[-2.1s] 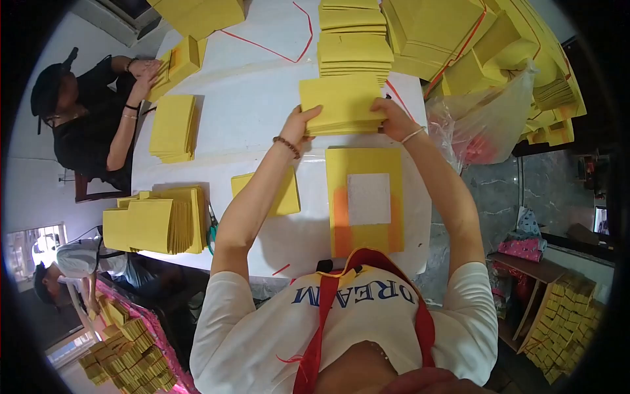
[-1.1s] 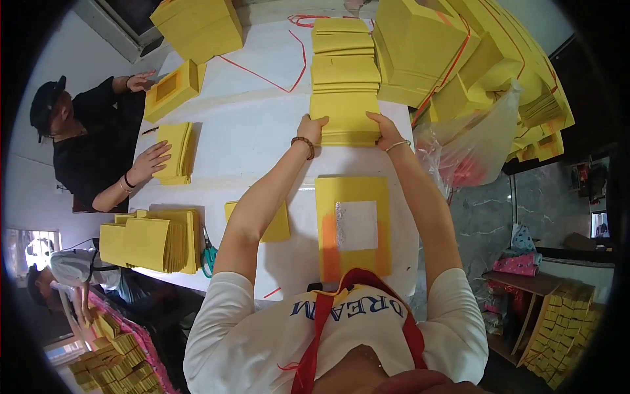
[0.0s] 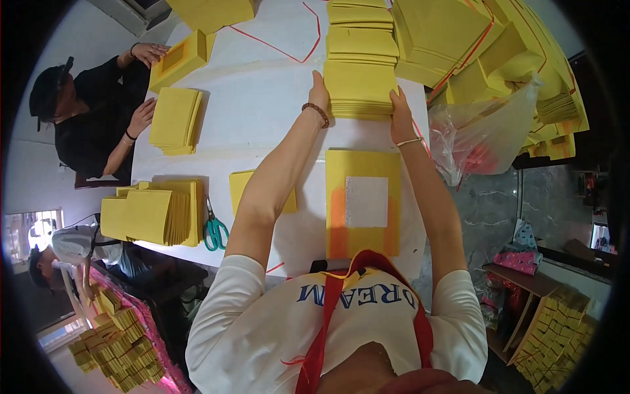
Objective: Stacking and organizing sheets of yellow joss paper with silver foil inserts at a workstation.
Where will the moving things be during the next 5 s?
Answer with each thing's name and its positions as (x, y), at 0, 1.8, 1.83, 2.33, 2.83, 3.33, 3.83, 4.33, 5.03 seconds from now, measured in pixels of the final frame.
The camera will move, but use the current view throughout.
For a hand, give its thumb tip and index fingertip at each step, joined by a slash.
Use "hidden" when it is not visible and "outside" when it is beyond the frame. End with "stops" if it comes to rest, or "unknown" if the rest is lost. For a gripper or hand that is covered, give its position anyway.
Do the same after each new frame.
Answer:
folded yellow paper bundle: (264, 192) (263, 189) (263, 188) (273, 96) (285, 101) (284, 106) (283, 114) stops
flat stack of foil-centered joss paper: (363, 203) (363, 203) (363, 203) (363, 203) (363, 203) (363, 203) (362, 202) (337, 197) (335, 200)
left hand: (312, 70)/(334, 79) (266, 211)/(269, 193) (262, 209)/(265, 191) (271, 111)/(275, 94) (289, 119)/(293, 104) (291, 127)/(290, 106) (330, 199)/(319, 184) (308, 194)/(301, 178) (301, 192)/(295, 179)
right hand: (392, 92)/(395, 85) (433, 154)/(432, 148) (433, 157)/(432, 151) (416, 178)/(422, 167) (416, 179)/(421, 168) (418, 182)/(423, 171) (396, 197)/(393, 186) (366, 194)/(364, 181) (367, 196)/(371, 178)

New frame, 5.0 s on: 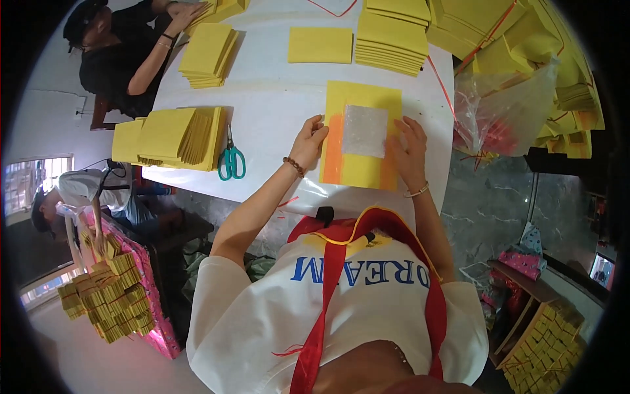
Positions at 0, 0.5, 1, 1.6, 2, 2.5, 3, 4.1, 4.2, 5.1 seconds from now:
left hand: (327, 128)/(322, 118) (316, 72)/(305, 53) (320, 70)/(307, 54) (348, 166)/(358, 147) (347, 187)/(358, 164) (347, 158)/(346, 157) (342, 150)/(341, 152) (345, 149)/(350, 145) (349, 168)/(357, 158) (345, 152)/(353, 137)
right hand: (392, 139)/(397, 122) (429, 147)/(429, 139) (421, 136)/(421, 128) (384, 146)/(385, 134) (392, 145)/(390, 137) (401, 140)/(388, 136) (402, 138)/(388, 137) (404, 141)/(391, 136) (406, 140)/(391, 137) (391, 154)/(389, 139)

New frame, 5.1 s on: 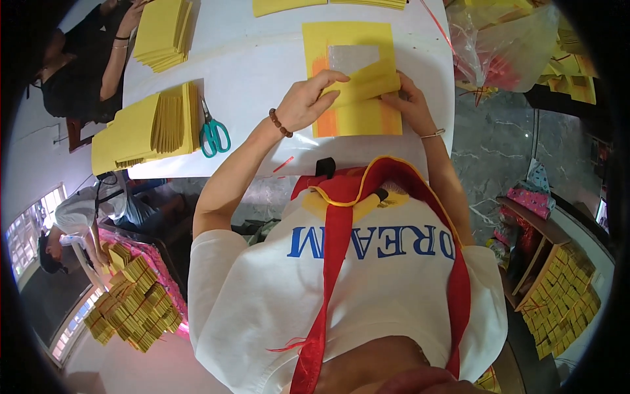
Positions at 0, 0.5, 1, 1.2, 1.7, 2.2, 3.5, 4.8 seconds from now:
bundle of yellow joss sheets: (352, 76) (358, 76) (355, 92) (355, 72) (350, 63) (350, 62) (346, 45) outside
left hand: (336, 99)/(341, 81) (317, 94)/(334, 82) (326, 122)/(332, 108) (325, 100)/(322, 92) (323, 89)/(304, 60) (358, 92)/(359, 58) (331, 84)/(348, 66) (287, 14)/outside
right hand: (387, 94)/(382, 78) (386, 93)/(382, 82) (388, 126)/(382, 111) (384, 107)/(383, 92) (385, 90)/(385, 77) (383, 87)/(384, 75) (435, 67)/(439, 56) (420, 83)/(419, 72)

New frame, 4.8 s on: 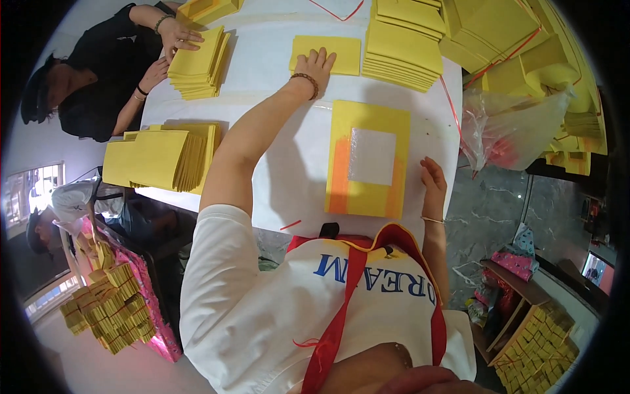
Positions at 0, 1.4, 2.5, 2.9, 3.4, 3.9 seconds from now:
bundle of yellow joss sheets: (327, 55) (328, 88) stops
bundle of yellow joss sheets: hidden (371, 166) (368, 165) (371, 166) (369, 194) (368, 169)
left hand: (319, 76)/(331, 53) (356, 196)/(353, 191) (352, 186)/(351, 187) (339, 197)/(354, 179) (325, 201)/(345, 192) (340, 168)/(338, 164)
right hand: (425, 169)/(426, 157) (410, 174)/(395, 176) (408, 172)/(399, 165) (393, 185)/(394, 175) (396, 213)/(395, 205) (394, 181)/(404, 162)

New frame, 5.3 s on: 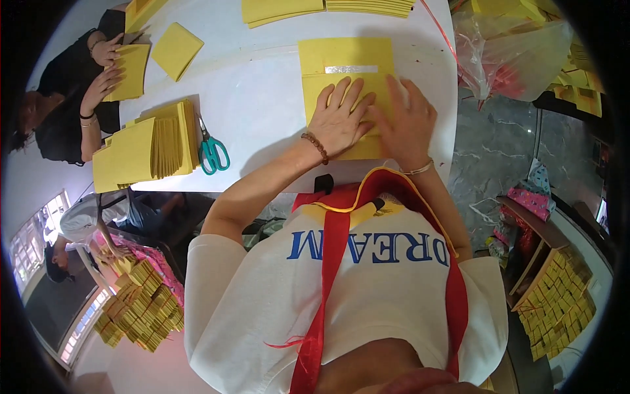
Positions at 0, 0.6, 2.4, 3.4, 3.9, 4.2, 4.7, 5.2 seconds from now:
bundle of yellow joss sheets: (348, 101) (352, 105) (277, 8) stops
left hand: (368, 123)/(369, 96) (336, 140)/(349, 116) (303, 50)/(312, 30) (337, 134)/(337, 134) (333, 126)/(332, 130) (330, 124)/(334, 118) (307, 119)/(327, 103) (318, 125)/(317, 117)
right hand: (381, 109)/(395, 80) (344, 126)/(346, 89) (399, 107)/(400, 92) (397, 99)/(393, 88) (397, 98)/(393, 89) (388, 113)/(386, 100) (395, 115)/(390, 102) (394, 126)/(394, 114)

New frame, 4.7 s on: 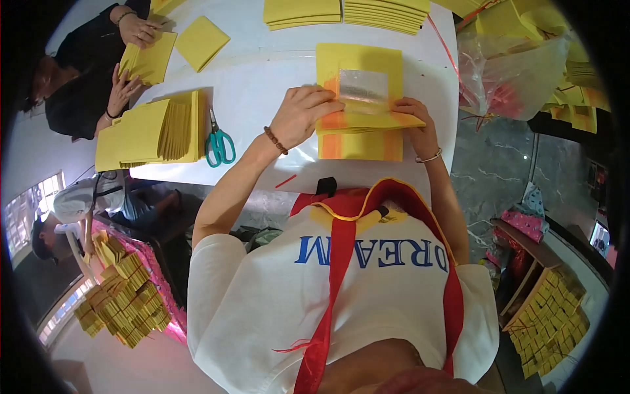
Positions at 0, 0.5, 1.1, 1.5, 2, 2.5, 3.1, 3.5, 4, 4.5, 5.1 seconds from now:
bundle of yellow joss sheets: (362, 98) (366, 106) (360, 104) (361, 102) (361, 103) (362, 103) outside (306, 1) (303, 2) (300, 20) hidden
left hand: (318, 118)/(339, 105) (328, 125)/(328, 118) (330, 113)/(315, 87) (337, 109)/(326, 77) (370, 127)/(372, 99) (352, 135)/(365, 109) (285, 10)/outside (301, 22)/(314, 4) (300, 18)/outside (349, 158)/(364, 138) (349, 135)/(347, 133)
right hand: (401, 123)/(396, 111) (399, 133)/(400, 122) (392, 118)/(397, 102) (392, 117)/(397, 101) (386, 126)/(395, 101) (357, 149)/(365, 114) (435, 120)/(437, 111) (432, 122)/(434, 114) (418, 122)/(418, 112) (393, 121)/(393, 108) (398, 112)/(394, 105)

